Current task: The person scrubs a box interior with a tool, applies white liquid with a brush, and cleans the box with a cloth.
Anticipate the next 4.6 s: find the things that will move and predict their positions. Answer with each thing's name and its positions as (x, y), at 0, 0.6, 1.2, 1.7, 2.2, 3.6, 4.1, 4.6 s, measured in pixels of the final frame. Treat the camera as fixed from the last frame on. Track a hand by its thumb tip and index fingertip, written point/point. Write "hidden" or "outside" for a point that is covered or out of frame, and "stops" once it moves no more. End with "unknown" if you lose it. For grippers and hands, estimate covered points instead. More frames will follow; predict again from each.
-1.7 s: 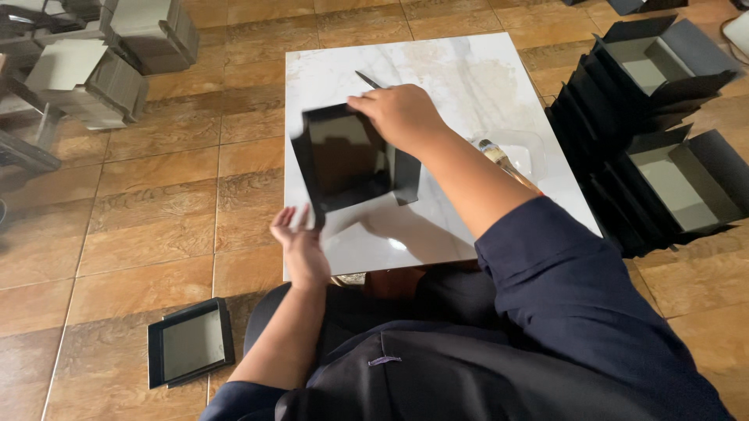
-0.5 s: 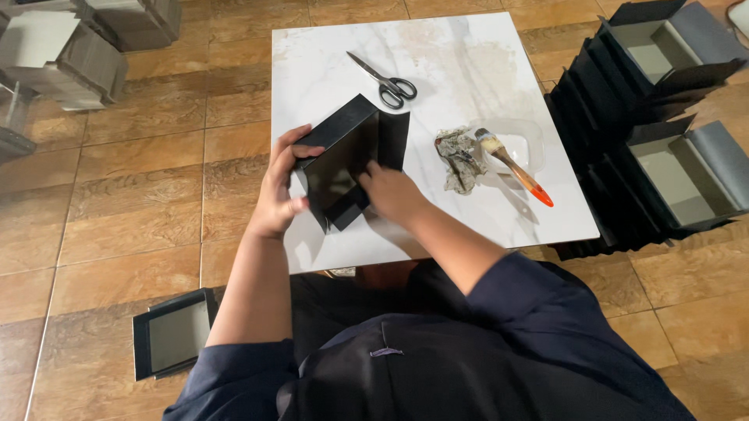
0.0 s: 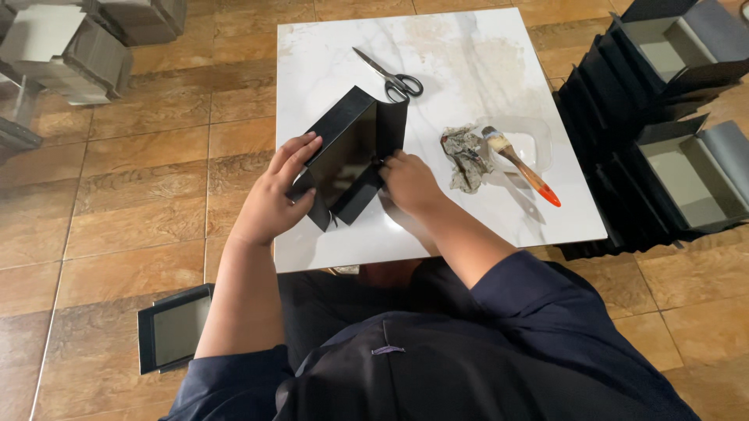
paintbrush with orange-tipped handle: (522, 166) (522, 166) (522, 166) (523, 166) (598, 130) (373, 181) stops
left hand: (313, 195)/(320, 142) (328, 190)/(315, 149) (321, 188)/(321, 149) (327, 191)/(325, 151) stops
right hand: (383, 178)/(383, 176) (379, 148)/(371, 131) (377, 191)/(374, 174) (521, 195)/(538, 168) (618, 114)/(622, 115) (358, 185)/(361, 182) stops

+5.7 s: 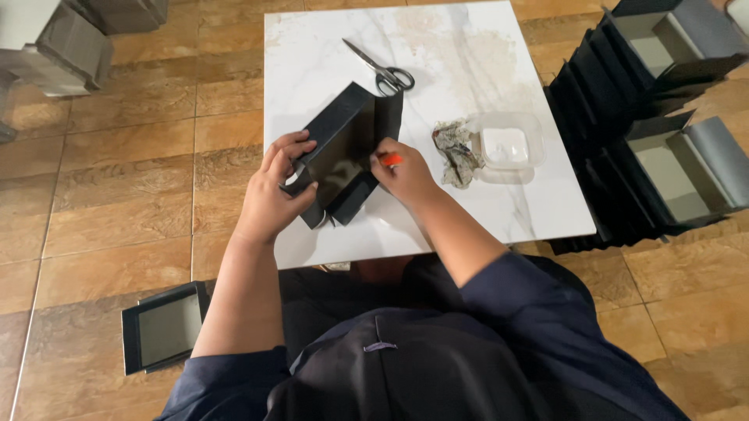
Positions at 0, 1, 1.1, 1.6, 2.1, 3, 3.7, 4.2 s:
black paper-covered box: (341, 152) (339, 147) (339, 149) (339, 147) (340, 148) (339, 149) (338, 151) (319, 153)
paintbrush with orange-tipped handle: (384, 163) (354, 156) (366, 156) (348, 193) (362, 168) (361, 196) (361, 205) (518, 169)
left hand: (320, 186)/(315, 145) (320, 185)/(313, 145) (321, 185)/(314, 145) (320, 185)/(313, 144) (323, 185)/(312, 145) (321, 185)/(313, 145) (320, 184)/(311, 144) (290, 177)/(257, 157)
right hand: (369, 159)/(376, 157) (353, 164)/(361, 148) (354, 156)/(364, 151) (338, 191)/(336, 187) (348, 167)/(344, 168) (354, 196)/(349, 197) (353, 205)/(354, 204) (539, 168)/(522, 167)

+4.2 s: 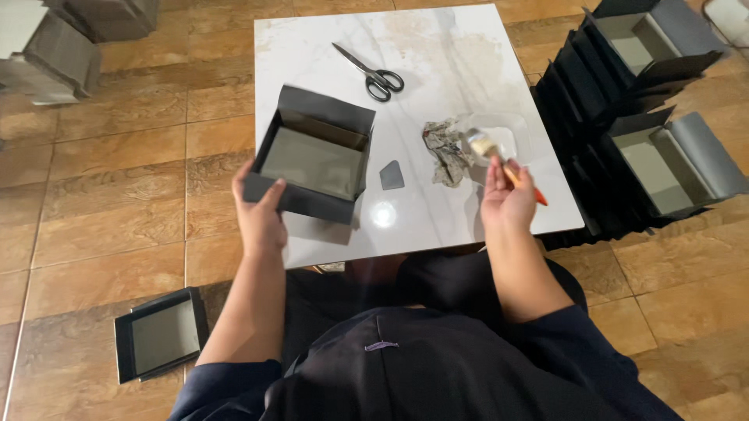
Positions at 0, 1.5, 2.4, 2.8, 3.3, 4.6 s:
crumpled stained cloth: (447, 151) (425, 194) (358, 143) (360, 189) (360, 194) (358, 140)
left hand: (283, 181)/(250, 161) (355, 171)/(343, 177) (347, 176)/(341, 179) (348, 175)/(337, 180) stops
right hand: (526, 167)/(510, 167) (422, 196)/(419, 200) (358, 143)/(361, 148) (357, 190)/(360, 189) (361, 193)/(362, 191) (361, 142)/(357, 139)

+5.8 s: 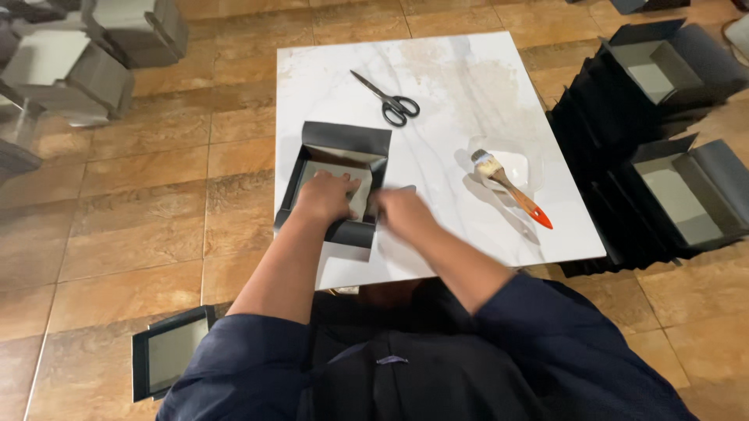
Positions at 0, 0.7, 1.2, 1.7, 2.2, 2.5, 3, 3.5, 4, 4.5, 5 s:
crumpled stained cloth: (380, 208) (390, 166) (389, 169) (390, 169) (389, 169) (380, 227) stops
right hand: (378, 204)/(371, 203) (390, 160)/(382, 163) (389, 162)/(385, 165) (387, 183)/(379, 183) (388, 169)/(383, 171) (383, 225)/(374, 219) (380, 221)/(373, 218) (380, 218)/(370, 216) (379, 218)/(370, 216) (381, 220)/(374, 219) (379, 214)/(378, 213)

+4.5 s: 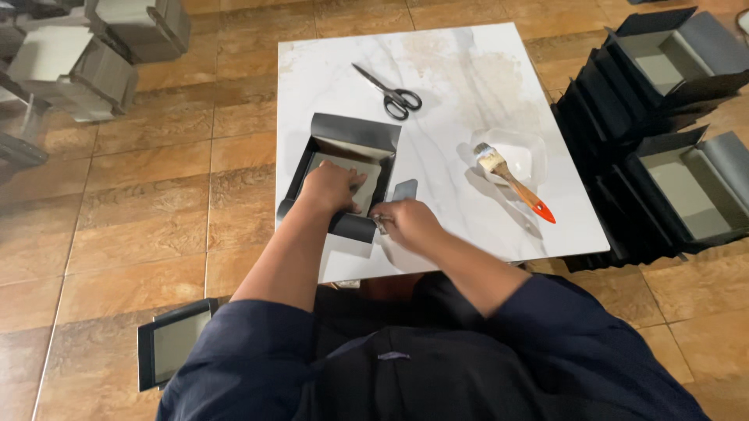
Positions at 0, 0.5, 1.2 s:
crumpled stained cloth: (382, 223) (382, 222) (407, 206)
left hand: (358, 213)/(358, 176) (359, 211)/(358, 176) (365, 183)/(366, 167)
right hand: (382, 215)/(375, 214) (380, 209)/(379, 208) (410, 202)/(396, 198)

